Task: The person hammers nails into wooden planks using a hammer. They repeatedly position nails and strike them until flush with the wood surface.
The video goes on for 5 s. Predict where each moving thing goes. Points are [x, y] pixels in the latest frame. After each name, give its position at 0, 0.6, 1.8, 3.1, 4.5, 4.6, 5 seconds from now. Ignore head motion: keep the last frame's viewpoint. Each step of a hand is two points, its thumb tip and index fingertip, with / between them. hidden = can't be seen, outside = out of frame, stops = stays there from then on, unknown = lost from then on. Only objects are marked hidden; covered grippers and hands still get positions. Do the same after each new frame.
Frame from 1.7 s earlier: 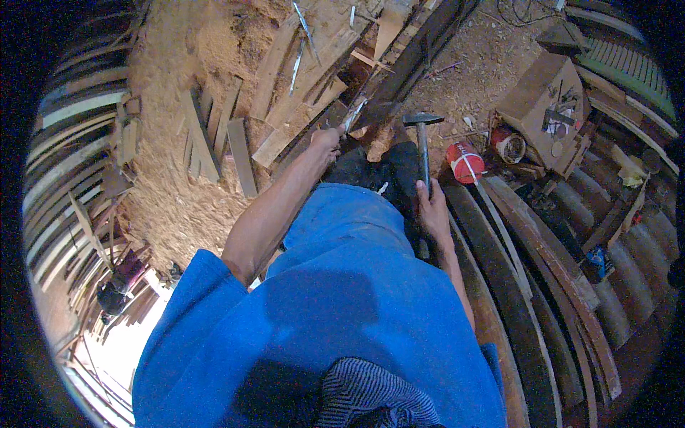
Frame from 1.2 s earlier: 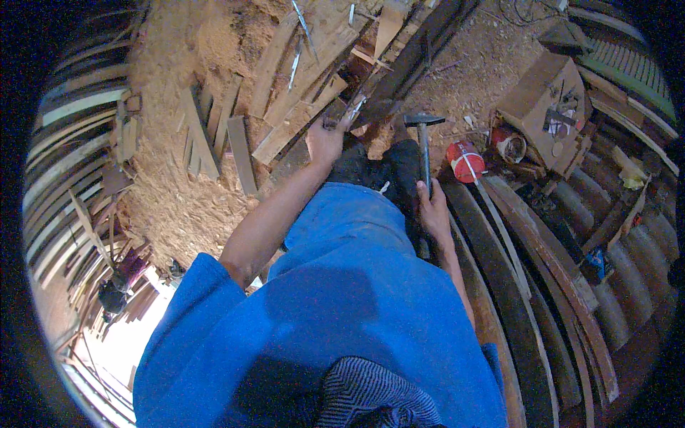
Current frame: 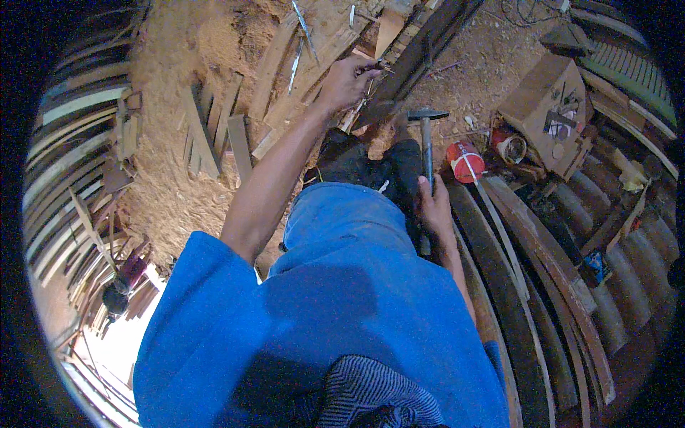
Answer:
hammer with steel head: [427, 149] [429, 101] [426, 85] [415, 97] [412, 98] [417, 100] [419, 94]
left hand: [375, 71]/[374, 64] [378, 78]/[378, 69] [377, 85]/[374, 80] [373, 92]/[376, 83] [370, 91]/[368, 82] [365, 99]/[367, 89] [369, 89]/[365, 82]
right hand: [421, 179]/[424, 183] [428, 139]/[434, 132] [428, 117]/[436, 119] [423, 126]/[433, 125] [418, 128]/[427, 126] [423, 131]/[430, 129] [423, 126]/[427, 124]

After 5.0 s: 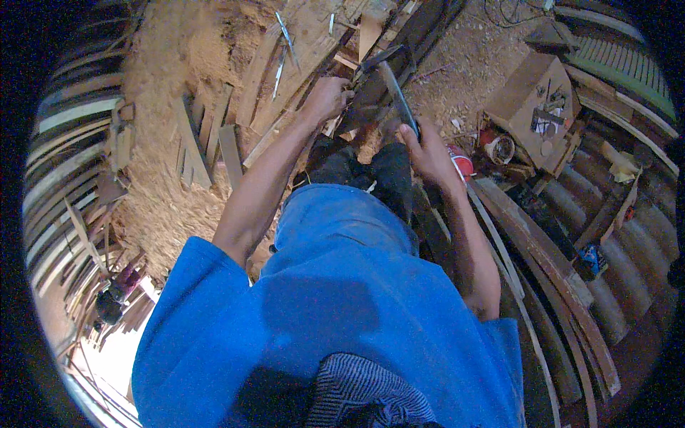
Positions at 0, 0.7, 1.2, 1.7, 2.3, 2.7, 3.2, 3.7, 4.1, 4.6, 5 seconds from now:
hammer with steel head: [398, 96] [388, 96] [394, 98] [407, 86] [390, 105] [412, 134] [409, 152] [411, 157] [409, 158] stops
small bunch of steel nails: [336, 120] [336, 120] [336, 120] [336, 120] [336, 120] [336, 120] [339, 111] [341, 106] stops
left hand: [352, 95]/[348, 88] [351, 97]/[345, 90] [349, 97]/[346, 92] [353, 97]/[348, 95] [352, 97]/[349, 91] [315, 133]/[320, 127] [348, 115]/[328, 106] [335, 115]/[328, 113] [334, 115]/[322, 112] [338, 112]/[330, 108] [336, 116]/[331, 111]
right hand: [403, 127]/[408, 125] [399, 119]/[407, 117] [401, 129]/[405, 126] [405, 120]/[415, 120] [398, 131]/[404, 129] [410, 160]/[414, 163] [408, 179]/[411, 179] [408, 182]/[411, 183] [405, 181]/[407, 183] stops

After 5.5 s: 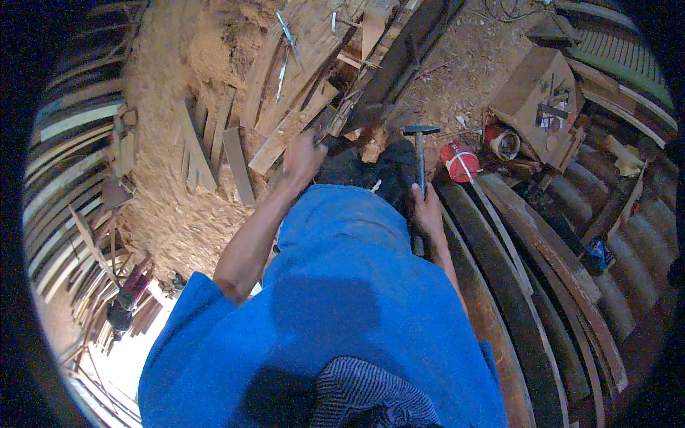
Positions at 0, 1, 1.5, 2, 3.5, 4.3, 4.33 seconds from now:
hammer with steel head: [420, 162] [427, 161] [423, 160] [419, 158] [431, 135] [401, 98] [400, 95]
small bunch of steel nails: [320, 136] [314, 138] [312, 152] [332, 121] [353, 90] [350, 95] [350, 95]
left hand: [322, 144]/[316, 135] [324, 139]/[318, 140] [319, 153]/[312, 151] [338, 125]/[327, 124] [362, 94]/[356, 86] [355, 98]/[350, 88] [354, 98]/[350, 88]
right hand: [415, 184]/[419, 184] [421, 183]/[425, 186] [417, 184]/[420, 187] [414, 183]/[418, 186] [425, 164]/[429, 167] [410, 134]/[415, 127] [410, 131]/[414, 123]

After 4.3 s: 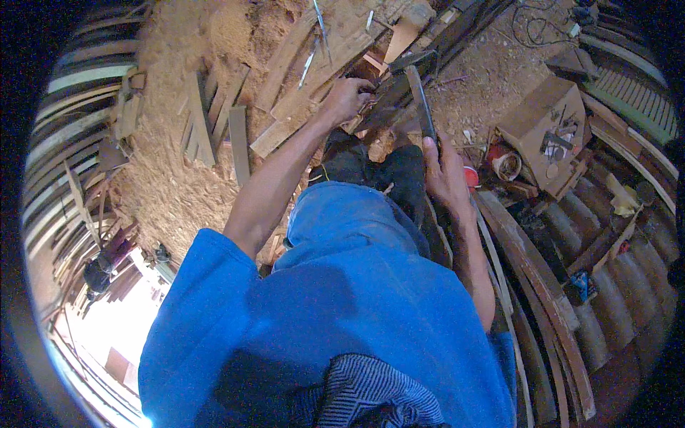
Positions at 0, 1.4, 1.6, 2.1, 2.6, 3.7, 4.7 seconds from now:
hammer with steel head: [422, 105] [423, 102] [416, 108] [413, 109] [414, 117] stops
small bunch of steel nails: [369, 94] [372, 91] [373, 92] [371, 92] [375, 93] [330, 123] [356, 96]
left hand: [373, 98]/[371, 87] [375, 100]/[370, 92] [375, 101]/[371, 93] [373, 104]/[370, 93] [375, 101]/[372, 93] [339, 124]/[332, 123] [364, 93]/[363, 88]
right hand: [426, 142]/[430, 134] [431, 128]/[437, 129] [427, 131]/[435, 127] [422, 136]/[429, 135] [416, 140]/[421, 142] [409, 144]/[415, 147] [411, 148]/[415, 155]

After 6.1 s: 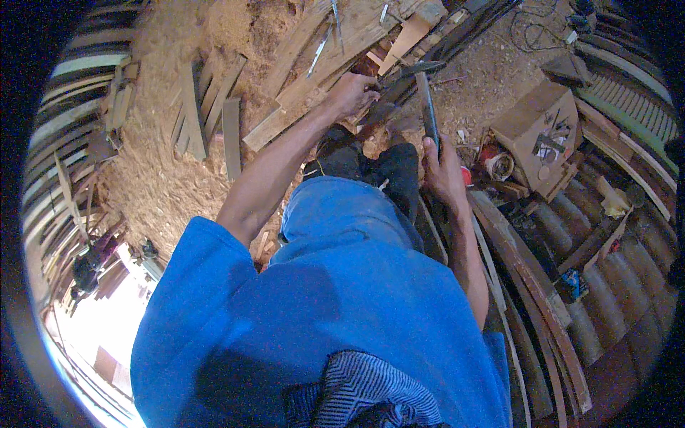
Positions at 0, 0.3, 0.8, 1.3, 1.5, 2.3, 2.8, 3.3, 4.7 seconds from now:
hammer with steel head: [427, 107] [416, 106] [425, 105] [422, 122] [424, 118] [410, 124] [432, 145] [427, 173] [436, 184]
small bunch of steel nails: [374, 90] [372, 89] [373, 91] [376, 88] [371, 95] [372, 96] [337, 113] [345, 125] [371, 99]
left hand: [381, 98]/[377, 89] [377, 100]/[377, 89] [373, 101]/[375, 90] [381, 96]/[380, 87] [376, 102]/[378, 93] [373, 108]/[375, 99] [345, 114]/[349, 106] [345, 124]/[343, 131] [377, 108]/[374, 99]
right hand: [427, 140]/[430, 145] [420, 135]/[424, 133] [419, 137]/[424, 139] [421, 150]/[424, 151] [423, 149]/[427, 149] [413, 151]/[421, 152] [430, 174]/[431, 173] [425, 198]/[426, 198] [428, 208]/[433, 209]

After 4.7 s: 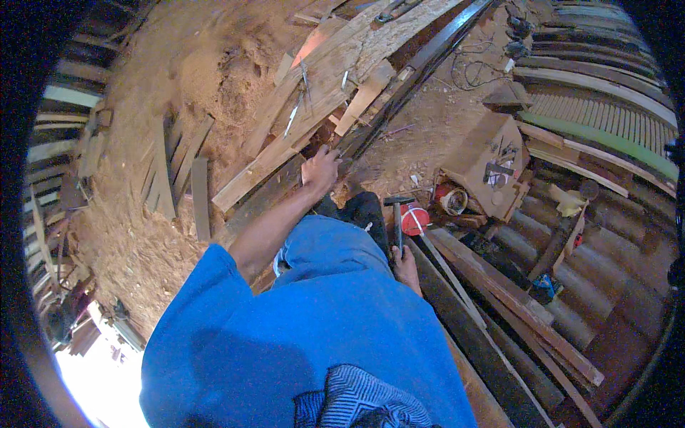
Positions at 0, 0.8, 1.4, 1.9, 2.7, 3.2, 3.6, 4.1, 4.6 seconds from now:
hammer with steel head: [398, 225] [419, 180] [449, 129] [459, 109] [459, 113] [460, 120] [432, 147] [399, 189] [387, 205]
small bunch of steel nails: [334, 155] [330, 148] [308, 165] [346, 126] [380, 84] [385, 71] [386, 53] [410, 83] [398, 49]
left hand: [340, 163]/[337, 155] [329, 167]/[327, 158] [314, 180]/[308, 169] [362, 130]/[350, 125] [389, 96]/[384, 91] [387, 75]/[382, 70] [389, 55]/[386, 55] [411, 82]/[413, 82] [404, 44]/[404, 42]
right hand: [394, 246]/[398, 247] [421, 203]/[421, 201] [459, 145]/[458, 148] [466, 121]/[467, 128] [470, 123]/[465, 130] [467, 132]/[463, 141] [432, 157]/[429, 161] [393, 198]/[389, 204] [378, 210]/[374, 217]

